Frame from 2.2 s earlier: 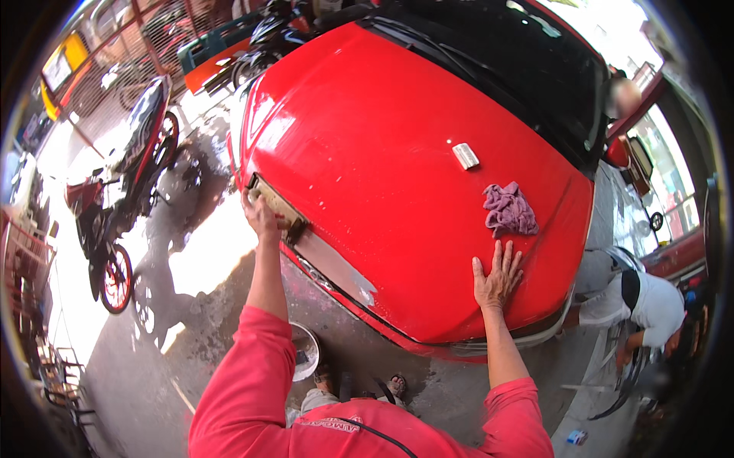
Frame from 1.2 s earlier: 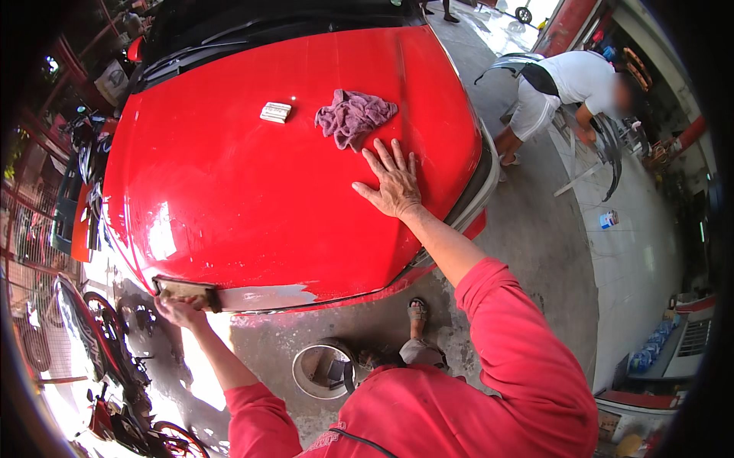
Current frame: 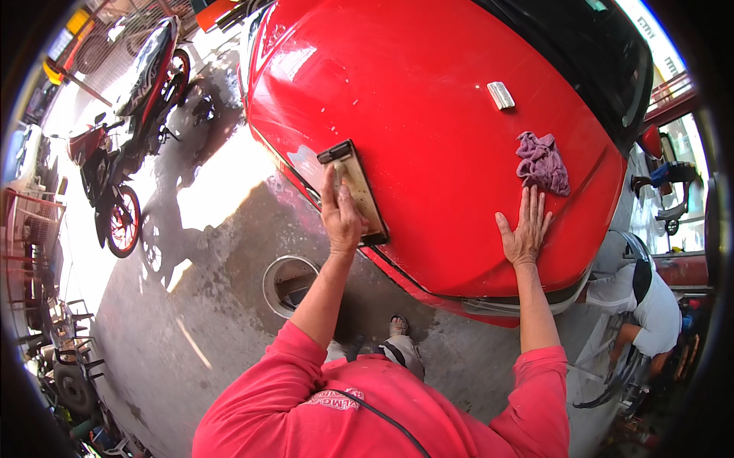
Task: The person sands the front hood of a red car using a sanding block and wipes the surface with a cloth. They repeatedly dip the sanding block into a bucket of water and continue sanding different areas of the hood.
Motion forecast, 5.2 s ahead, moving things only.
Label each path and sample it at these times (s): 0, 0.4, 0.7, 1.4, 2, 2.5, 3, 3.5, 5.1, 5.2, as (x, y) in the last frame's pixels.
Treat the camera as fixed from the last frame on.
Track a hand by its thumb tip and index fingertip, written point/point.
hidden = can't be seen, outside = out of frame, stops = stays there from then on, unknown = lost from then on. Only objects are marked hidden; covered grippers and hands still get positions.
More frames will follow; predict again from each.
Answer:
long hand sanding block with sandpaper: (354, 194) (388, 222) (323, 202) (396, 257) (409, 273) (410, 253) (374, 207) (305, 152) (296, 144) (313, 150)
left hand: (333, 180)/(322, 162) (368, 208)/(354, 190) (303, 197)/(291, 184) (378, 251)/(364, 234) (390, 262)/(375, 245) (391, 242)/(373, 224) (358, 194)/(344, 176) (289, 143)/(278, 131) (277, 132)/(265, 123) (296, 141)/(283, 129)
right hand: (499, 213)/(528, 187) (490, 205)/(517, 176) stops

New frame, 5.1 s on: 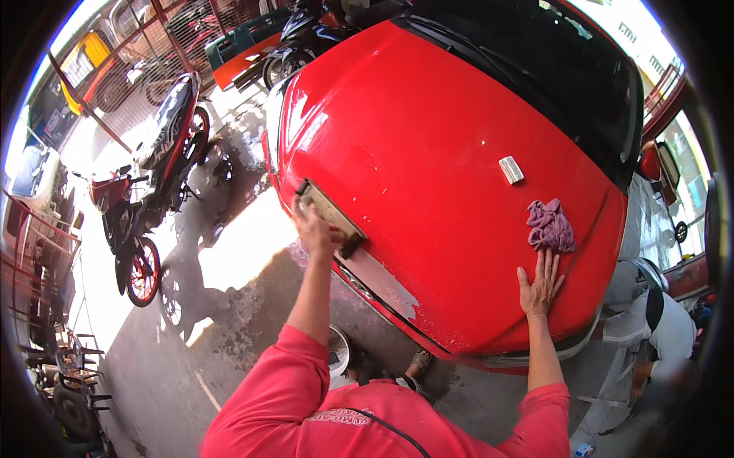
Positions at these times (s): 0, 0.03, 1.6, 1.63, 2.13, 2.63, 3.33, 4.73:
long hand sanding block with sandpaper: (330, 218) (347, 225) (354, 254) (347, 249) (370, 273) (401, 306) (368, 260) (439, 318)
left hand: (313, 206)/(300, 196) (332, 216)/(318, 204) (332, 242)/(317, 230) (334, 243)/(319, 230) (355, 266)/(340, 253) (385, 301)/(368, 288) (347, 250)/(328, 241) (438, 321)/(428, 301)

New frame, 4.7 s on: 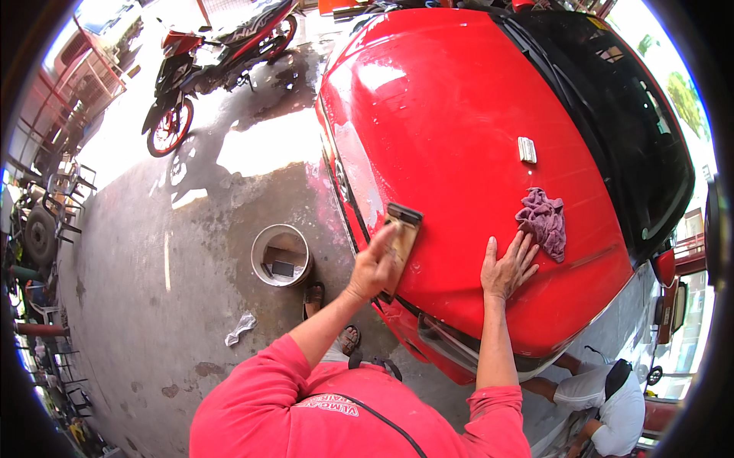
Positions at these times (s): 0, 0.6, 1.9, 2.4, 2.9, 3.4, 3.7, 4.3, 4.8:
long hand sanding block with sandpaper: (395, 250) (349, 179) (323, 129) (238, 313) (238, 294) (244, 287) (266, 253) (349, 140) (340, 124)
left hand: (392, 252)/(392, 226) (339, 166)/(334, 148) (320, 113)/(315, 101) (236, 302)/(232, 288) (239, 284)/(237, 270) (248, 278)/(246, 262) (265, 239)/(263, 226) (339, 124)/(335, 114) (328, 108)/(326, 101)

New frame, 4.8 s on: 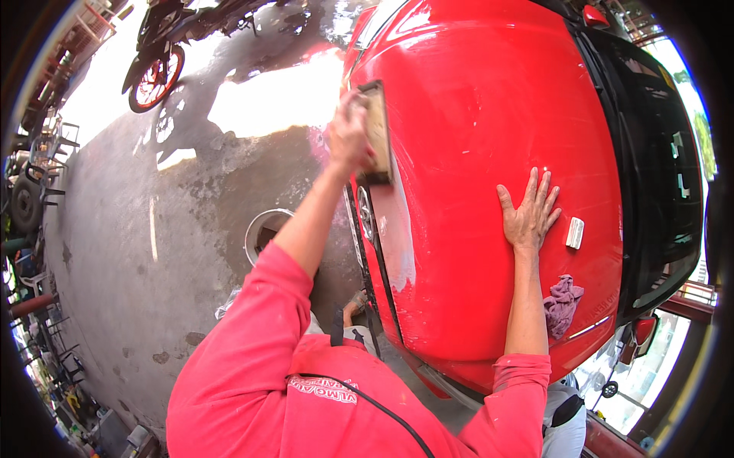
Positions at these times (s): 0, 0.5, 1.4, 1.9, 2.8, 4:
long hand sanding block with sandpaper: (373, 133) (373, 108) (371, 162) (276, 208) (338, 285) (479, 394)
small black rubber squeegee pad: (277, 254) (277, 254) (277, 254) (277, 254) (277, 254) (318, 103)
left hand: (361, 110)/(357, 95) (365, 87)/(360, 75) (366, 148)/(366, 126) (279, 193)/(268, 181) (305, 279)/(319, 273) (316, 112)/(313, 97)

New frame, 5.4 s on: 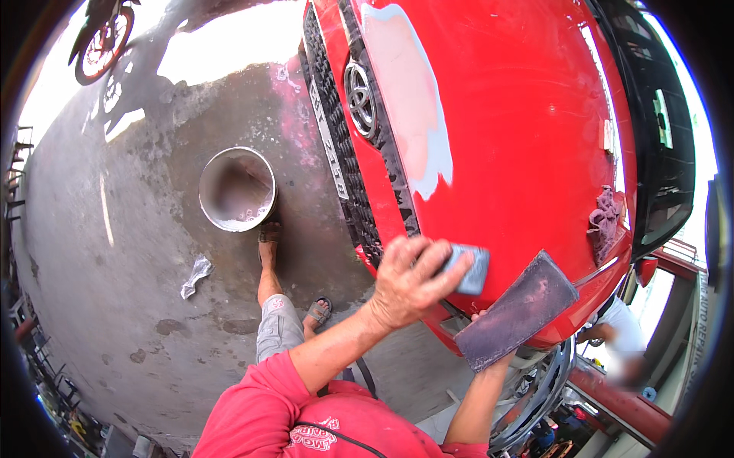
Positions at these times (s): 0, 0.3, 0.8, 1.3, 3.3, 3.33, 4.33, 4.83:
long hand sanding block with sandpaper: (518, 313) (507, 334) (515, 344) (521, 326) (518, 315) (518, 313) (514, 344) (530, 350)
small black rubber squeegee pad: (461, 269) (390, 38) (421, 106) (447, 184) (364, 207) (386, 214) (295, 202) (272, 200)
left hand: (439, 275)/(466, 257) (383, 51)/(386, 36) outside (420, 199)/(441, 161) (350, 223)/(360, 190) (367, 229)/(380, 198) outside (281, 201)/(275, 194)
right hand: (516, 316)/(500, 305) (507, 335)/(488, 324) (507, 343)/(495, 332) (518, 329)/(498, 317) (517, 333)/(499, 309) (517, 331)/(499, 308) (512, 354)/(494, 331) (526, 360)/(511, 332)

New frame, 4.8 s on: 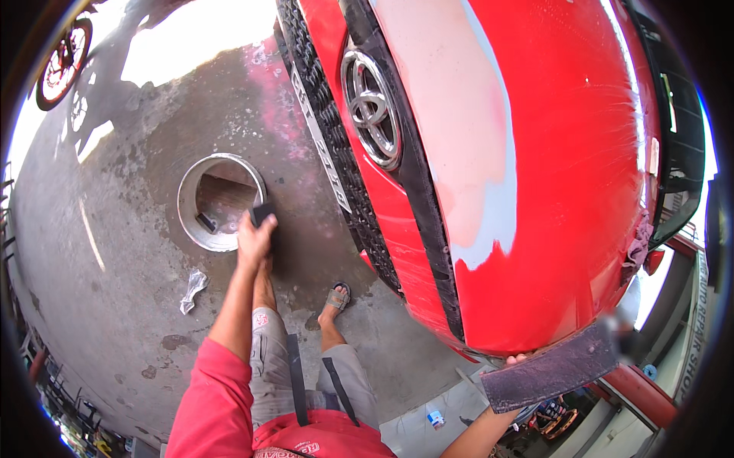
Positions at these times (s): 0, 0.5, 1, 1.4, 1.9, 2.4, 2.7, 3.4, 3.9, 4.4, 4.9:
small black rubber squeegee pad: (263, 215) (324, 291) (312, 284) (324, 284) (316, 266) (312, 241) (359, 189) (386, 207) (418, 316) (421, 324) (356, 233)
left hand: (273, 216)/(265, 208) (327, 300)/(318, 291) (316, 294)/(307, 283) (319, 294)/(315, 279) (318, 233)/(326, 239) (341, 212)/(345, 143) (396, 160)/(392, 67) (428, 186)/(437, 91) (450, 302)/(481, 236) (439, 304)/(457, 238) (378, 156)/(381, 152)

